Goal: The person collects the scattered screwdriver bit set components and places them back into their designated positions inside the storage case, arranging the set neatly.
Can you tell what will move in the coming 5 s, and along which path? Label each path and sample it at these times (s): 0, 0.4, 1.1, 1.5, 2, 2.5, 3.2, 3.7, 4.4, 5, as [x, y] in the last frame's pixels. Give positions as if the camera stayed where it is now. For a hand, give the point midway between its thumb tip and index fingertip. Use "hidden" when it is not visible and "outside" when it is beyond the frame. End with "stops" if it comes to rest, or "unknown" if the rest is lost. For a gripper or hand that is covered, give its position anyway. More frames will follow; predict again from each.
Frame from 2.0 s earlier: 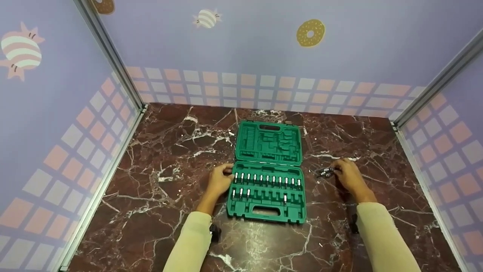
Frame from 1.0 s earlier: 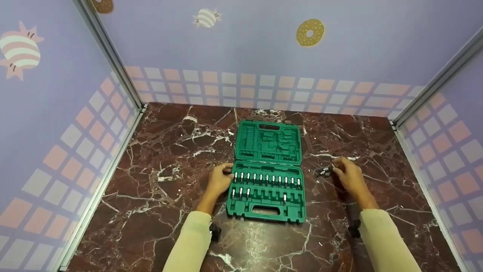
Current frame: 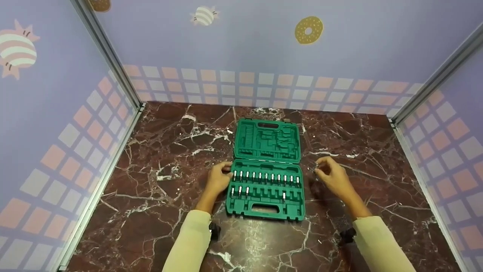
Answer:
chrome screwdriver bit socket: [317, 165] [305, 171] [274, 182] [264, 186] [256, 190] stops
right hand: [313, 164] [302, 168] [272, 178] [260, 185] [252, 188] [251, 188] [251, 185] [251, 184] [255, 180] [295, 165]

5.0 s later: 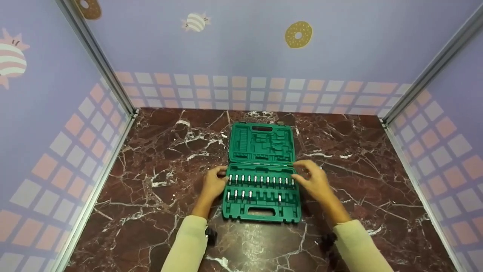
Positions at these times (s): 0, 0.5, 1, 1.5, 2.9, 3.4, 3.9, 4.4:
chrome screwdriver bit socket: hidden hidden [321, 174] [321, 173] [319, 173] [309, 173] [294, 177] [273, 188]
right hand: [289, 167] [311, 167] [316, 170] [317, 170] [316, 171] [305, 171] [291, 176] [270, 186]

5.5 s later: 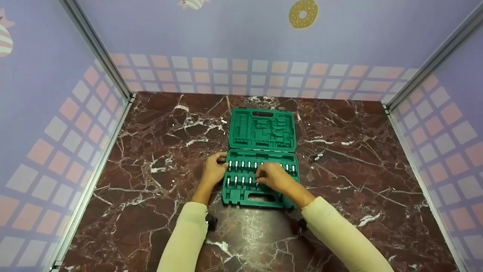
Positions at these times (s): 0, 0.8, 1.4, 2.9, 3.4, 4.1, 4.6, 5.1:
right hand: [254, 177] [254, 175] [270, 165] [313, 157] stops

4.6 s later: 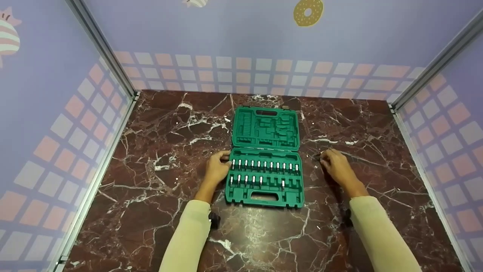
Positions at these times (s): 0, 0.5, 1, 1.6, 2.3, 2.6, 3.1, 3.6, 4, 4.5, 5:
chrome screwdriver bit socket: [320, 157] [322, 158] [316, 158] [303, 160] [283, 172] [275, 174] [268, 180] stops
right hand: [318, 156] [319, 156] [312, 155] [298, 158] [278, 169] [270, 172] [264, 177] stops

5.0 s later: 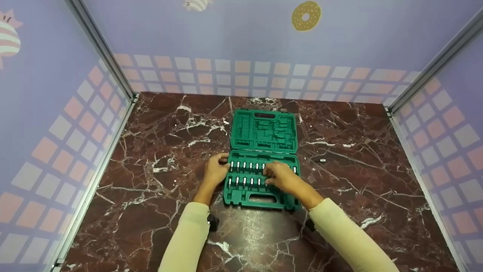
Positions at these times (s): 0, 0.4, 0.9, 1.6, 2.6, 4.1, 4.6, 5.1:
chrome screwdriver bit socket: [321, 161] [321, 161] [321, 161] hidden [321, 161] [310, 162] [295, 168] [281, 178]
right hand: [262, 176] [262, 175] [267, 175] [299, 160] [317, 157] [305, 160] [290, 167] [276, 176]

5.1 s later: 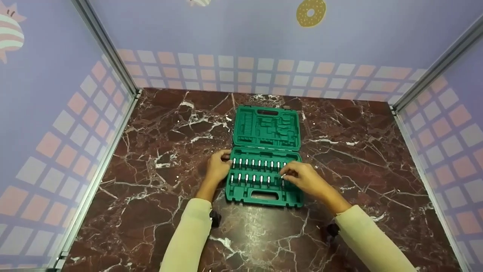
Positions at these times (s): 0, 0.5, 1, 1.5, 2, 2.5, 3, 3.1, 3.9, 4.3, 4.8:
chrome screwdriver bit socket: [284, 175] [277, 179] stops
left hand: [229, 153] [229, 153] [230, 153] [229, 153] [229, 153] [230, 153] [229, 153] [228, 150] [229, 125] [233, 126] [232, 128]
right hand: [278, 173] [273, 178] [271, 177] [271, 178] [271, 174] [272, 174] [274, 169] [280, 162] [297, 131] stops

